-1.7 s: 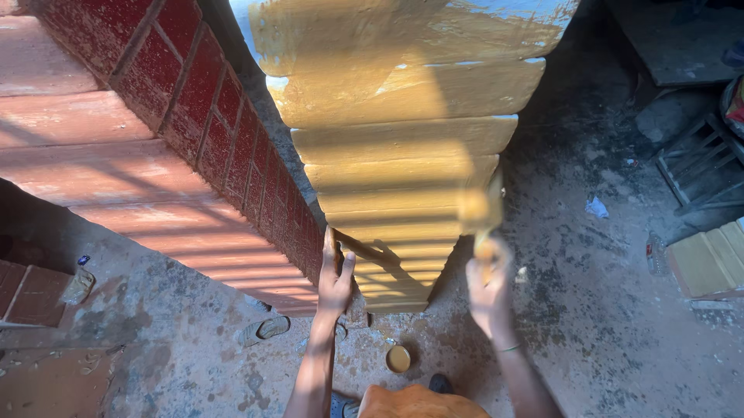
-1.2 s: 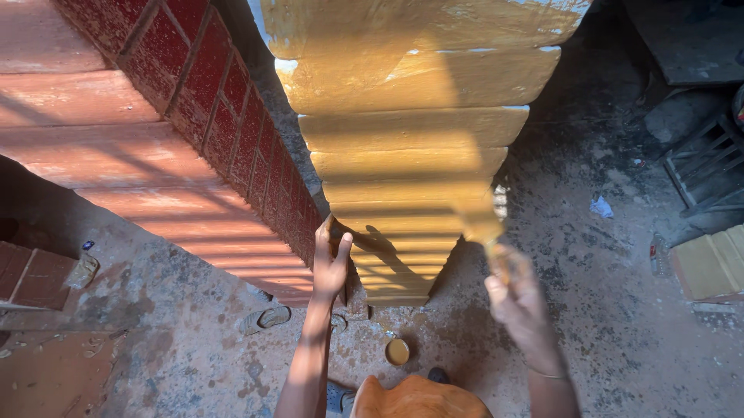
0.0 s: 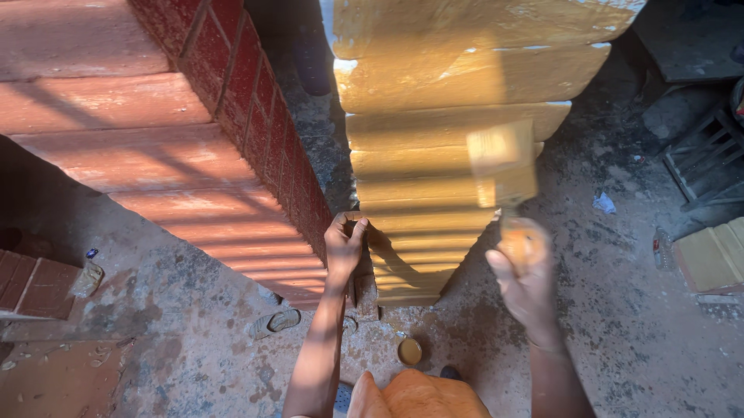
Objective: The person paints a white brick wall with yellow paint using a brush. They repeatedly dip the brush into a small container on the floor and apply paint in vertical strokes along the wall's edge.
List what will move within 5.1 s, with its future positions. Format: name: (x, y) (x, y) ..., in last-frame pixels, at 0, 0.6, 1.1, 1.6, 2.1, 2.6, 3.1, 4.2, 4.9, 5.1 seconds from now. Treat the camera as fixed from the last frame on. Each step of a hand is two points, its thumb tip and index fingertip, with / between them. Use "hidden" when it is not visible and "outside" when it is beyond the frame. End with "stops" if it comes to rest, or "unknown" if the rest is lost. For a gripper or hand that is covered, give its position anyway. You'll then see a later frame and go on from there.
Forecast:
wide paintbrush coated in yellow paint: (509, 197) (504, 238) (474, 256) (471, 227) (403, 290) (429, 211) (406, 297) (485, 263) (463, 304) (490, 260)
right hand: (493, 257)/(510, 225) (503, 280)/(508, 256) (464, 287)/(477, 272) (476, 289)/(478, 255) (398, 317)/(405, 301) (432, 284)/(440, 248) (401, 315)/(406, 300) (484, 296)/(486, 286) (459, 318)/(466, 311) (489, 293)/(495, 282)

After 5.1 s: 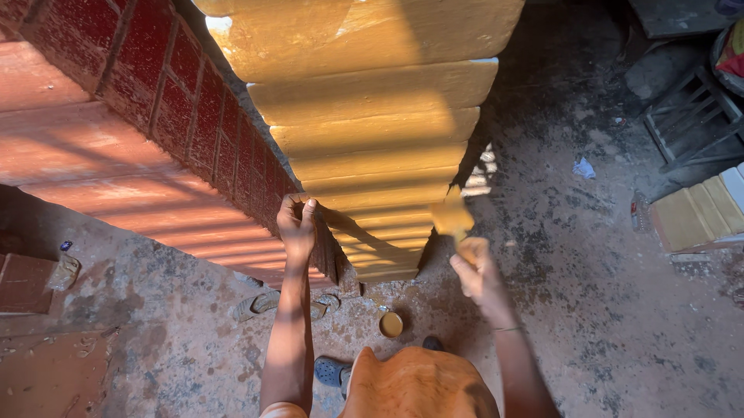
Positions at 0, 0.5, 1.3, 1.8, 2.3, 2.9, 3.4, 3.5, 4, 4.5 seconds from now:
wide paintbrush coated in yellow paint: (456, 228) (452, 210) (473, 172) (433, 240) (425, 207) (403, 196) (373, 276) (379, 284) (361, 194) (372, 280)
left hand: (313, 200)/(311, 199) (312, 202)/(310, 200) (311, 203)/(310, 201) (309, 203)/(309, 202) (312, 203)/(311, 202) (315, 198)/(315, 198) (320, 210)/(319, 210) (321, 212)/(320, 210) (329, 210)/(328, 210) (310, 204)/(328, 209)
right hand: (456, 261)/(462, 250) (443, 249)/(454, 236) (465, 234)/(477, 211) (432, 269)/(435, 254) (421, 252)/(430, 237) (413, 256)/(417, 234) (375, 298)/(379, 291) (378, 303)/(380, 296) (380, 260)/(370, 251) (369, 302)/(369, 301)

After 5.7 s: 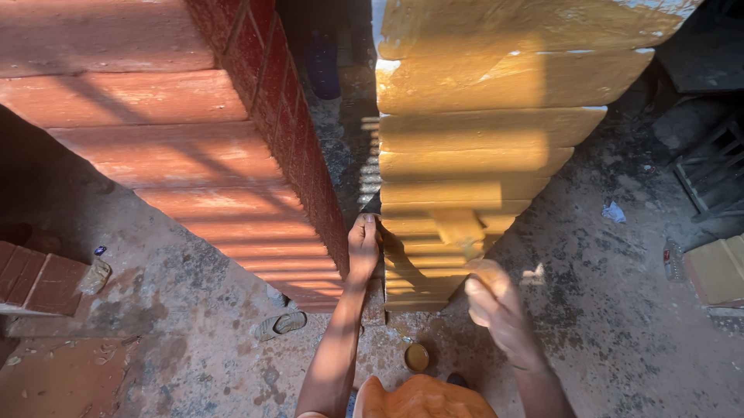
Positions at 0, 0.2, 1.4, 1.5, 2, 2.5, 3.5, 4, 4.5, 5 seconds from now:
wide paintbrush coated in yellow paint: (466, 240) (531, 205) (481, 263) (462, 304) (442, 277) (467, 251) (450, 248) (411, 302) (424, 223) (403, 280)
left hand: (369, 217)/(381, 220) (375, 219)/(381, 222) (399, 277)/(400, 277) (418, 300)/(420, 302) (452, 307)/(459, 306) (464, 286)/(473, 276) (447, 286)/(461, 288) (415, 317)/(425, 327) (421, 260)/(432, 264) (405, 294)/(412, 310)
right hand: (474, 286)/(466, 272) (508, 276)/(511, 263) (472, 299)/(472, 296) (458, 328)/(459, 329) (453, 328)/(449, 302) (503, 193)/(529, 172) (518, 192)/(519, 176) (521, 188)/(524, 172) (523, 188)/(528, 170) (519, 189)/(518, 177)

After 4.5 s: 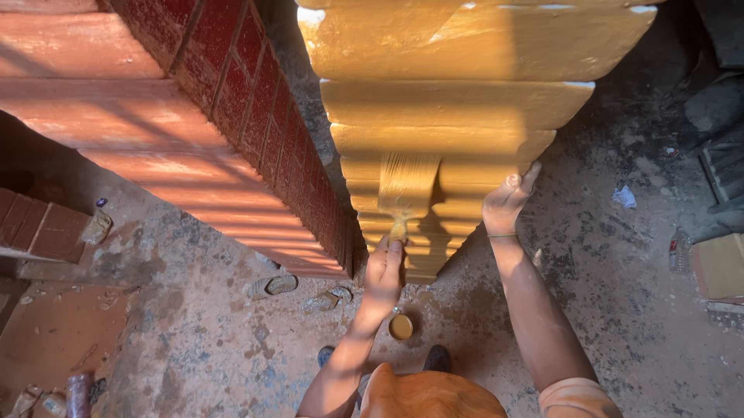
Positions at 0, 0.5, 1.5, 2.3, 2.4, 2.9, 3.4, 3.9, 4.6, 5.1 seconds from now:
wide paintbrush coated in yellow paint: (402, 209) (384, 263) (360, 268) (361, 260) (360, 291) (341, 237) (364, 275) (394, 230) (413, 282) (428, 208)
left hand: (395, 249)/(407, 254) (384, 279)/(391, 295) (353, 287)/(365, 294) (359, 294)/(352, 273) (360, 306)/(356, 293) (336, 286)/(347, 262) (367, 300)/(353, 276) (383, 282)/(395, 258) (410, 299)/(410, 290) (412, 249)/(411, 211)
right hand: (513, 177)/(524, 154) (510, 178)/(513, 162) (504, 183)/(529, 166) (501, 187)/(513, 164) (500, 187)/(512, 163) (497, 192)/(507, 167) (497, 190)/(505, 164) (493, 182)/(499, 163) (493, 182)/(496, 167) (483, 174)/(484, 158)

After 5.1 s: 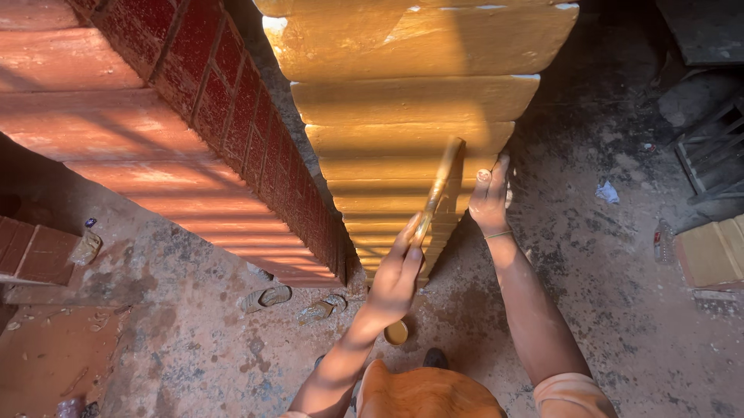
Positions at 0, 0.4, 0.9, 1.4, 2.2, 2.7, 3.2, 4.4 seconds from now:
wide paintbrush coated in yellow paint: (430, 207) (420, 260) (417, 215) (392, 257) (367, 207) (355, 247) (343, 202) (406, 264)
left hand: (415, 248)/(413, 211) (416, 291)/(412, 272) (391, 269)/(388, 237) (389, 285)/(394, 286) (361, 242)/(365, 225) (353, 272)/(347, 255) (338, 246)/(338, 222) (401, 294)/(400, 292)
right hand: (484, 170)/(484, 153) (485, 169)/(487, 153) (490, 169)/(494, 150) (494, 167)/(497, 149) (492, 164)/(494, 146) (491, 171)/(502, 148) (490, 173)/(494, 160) (483, 190)/(492, 172)

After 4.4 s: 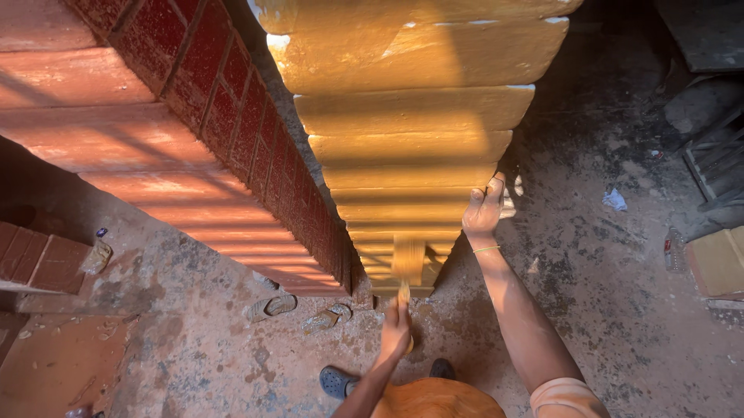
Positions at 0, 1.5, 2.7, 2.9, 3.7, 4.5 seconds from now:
wide paintbrush coated in yellow paint: (406, 273) (417, 230) (427, 266) (426, 280) (434, 263) (351, 268)
left hand: (403, 303)/(402, 301) (398, 285)/(411, 268) (430, 300)/(419, 275) (421, 302)/(417, 283) (441, 304)/(433, 283) (361, 295)/(347, 278)

